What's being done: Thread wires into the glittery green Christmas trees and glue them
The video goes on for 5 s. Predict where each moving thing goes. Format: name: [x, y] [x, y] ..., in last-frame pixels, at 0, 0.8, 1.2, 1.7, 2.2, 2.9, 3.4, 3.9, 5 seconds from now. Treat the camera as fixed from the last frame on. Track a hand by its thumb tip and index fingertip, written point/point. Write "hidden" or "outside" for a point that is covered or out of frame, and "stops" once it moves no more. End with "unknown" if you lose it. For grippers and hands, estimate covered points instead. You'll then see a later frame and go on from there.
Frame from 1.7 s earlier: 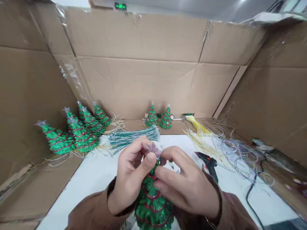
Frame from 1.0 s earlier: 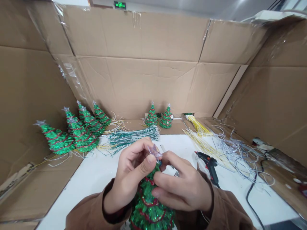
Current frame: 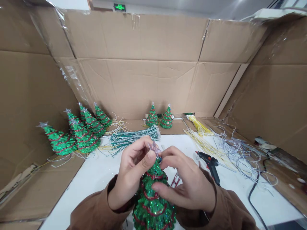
glittery green Christmas tree with star: [153, 195] [152, 197] [151, 193] [150, 193] [150, 194] [150, 202] [150, 202] [150, 202] [155, 194]
left hand: [157, 151]/[157, 156] [157, 151]/[157, 158] [152, 153]/[155, 158] [155, 153]/[155, 157] [156, 156]/[157, 161] [157, 162]/[161, 167] [158, 162]/[161, 169] [157, 160]/[161, 167] [136, 146]/[144, 153]
right hand: [154, 186]/[159, 172] [156, 184]/[156, 181] [144, 220]/[148, 178] [149, 193]/[148, 179] [152, 189]/[150, 182] [155, 194]/[154, 190] [156, 192]/[154, 189] [156, 193]/[153, 190] [155, 207]/[146, 158]

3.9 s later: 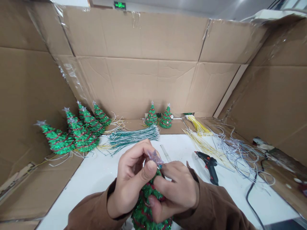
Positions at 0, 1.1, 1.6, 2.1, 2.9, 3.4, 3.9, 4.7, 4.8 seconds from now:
glittery green Christmas tree with star: [149, 203] [154, 195] [155, 174] [159, 164] [156, 168] [156, 167] [157, 165] stops
large bundle of yellow and white wires: [203, 143] [203, 143] [203, 143] [203, 143] [201, 128] [201, 125] [212, 127] [227, 102] [231, 100]
left hand: [156, 162]/[160, 168] [135, 146]/[143, 154] [169, 159]/[166, 161] [160, 147]/[162, 150] [156, 147]/[158, 151] [158, 147]/[157, 152] stops
right hand: [155, 194]/[152, 191] [154, 209]/[145, 159] [159, 170]/[156, 162] [218, 152]/[218, 139] unknown

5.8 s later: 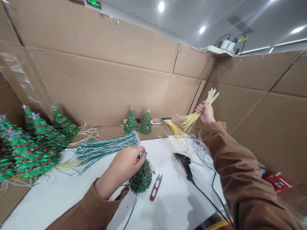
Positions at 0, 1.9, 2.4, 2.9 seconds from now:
large bundle of yellow and white wires: [201, 109] [189, 108] hidden hidden
right hand: [205, 98]/[203, 105] [181, 112]/[181, 112] unknown

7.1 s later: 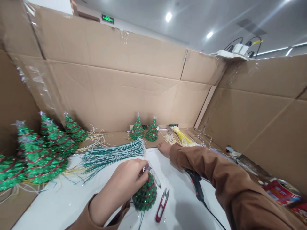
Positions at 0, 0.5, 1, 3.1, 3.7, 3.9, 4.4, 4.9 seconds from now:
glittery green Christmas tree with star: [145, 193] [144, 194] [144, 194] [144, 194] [148, 199] stops
small bunch of yellow and white wires: hidden hidden hidden [187, 131] [195, 178] [183, 204] [166, 193] [186, 178]
left hand: [145, 170]/[143, 178] [144, 171]/[142, 179] [144, 171]/[142, 178] [145, 170]/[143, 178] [152, 168]/[157, 157] [156, 181]/[161, 185] [127, 167]/[134, 162] [46, 170]/[61, 172]

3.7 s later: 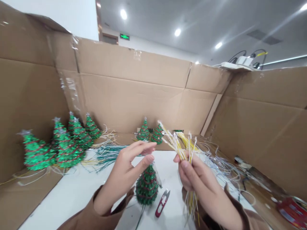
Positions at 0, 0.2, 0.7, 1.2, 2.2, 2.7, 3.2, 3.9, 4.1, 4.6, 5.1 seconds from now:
small bunch of yellow and white wires: [186, 165] [173, 179] [161, 173] [177, 162] [176, 165] [171, 167] [167, 171] [166, 173] stops
left hand: [153, 154]/[157, 148] [154, 159]/[158, 164] [135, 149]/[140, 147] [90, 141]/[97, 143] [50, 150]/[62, 151] [155, 153]/[155, 158] [156, 153]/[156, 157] [156, 154]/[154, 158] stops
right hand: [181, 161]/[174, 164] [167, 176]/[158, 181] [157, 174]/[150, 186] [172, 155]/[166, 164] [168, 158]/[167, 171] [168, 155]/[167, 164] [162, 156]/[162, 165] [159, 158]/[161, 167] stops

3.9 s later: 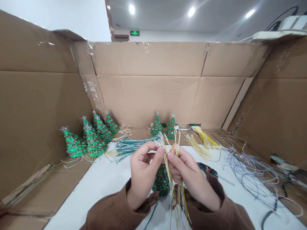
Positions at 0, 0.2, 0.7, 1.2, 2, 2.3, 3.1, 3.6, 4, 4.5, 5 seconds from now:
small bunch of yellow and white wires: [175, 167] [174, 167] [174, 168] [174, 168] [168, 166] [160, 167] [162, 170] [161, 177] stops
left hand: [164, 148]/[162, 152] [164, 148]/[162, 152] [166, 149]/[163, 151] [167, 150]/[164, 152] [167, 150]/[163, 142] [160, 147]/[165, 160] [174, 157]/[172, 176] [174, 156]/[177, 177] [171, 154]/[174, 175] [171, 154]/[176, 175] [173, 153]/[173, 172]
right hand: [167, 152]/[169, 161] [167, 152]/[170, 161] [166, 152]/[169, 161] [166, 151]/[168, 160] [159, 165]/[153, 172] [158, 172]/[147, 155] [176, 152]/[174, 149] [185, 156]/[185, 160] [183, 158]/[178, 159] [173, 163]/[175, 163] [173, 161]/[175, 159]

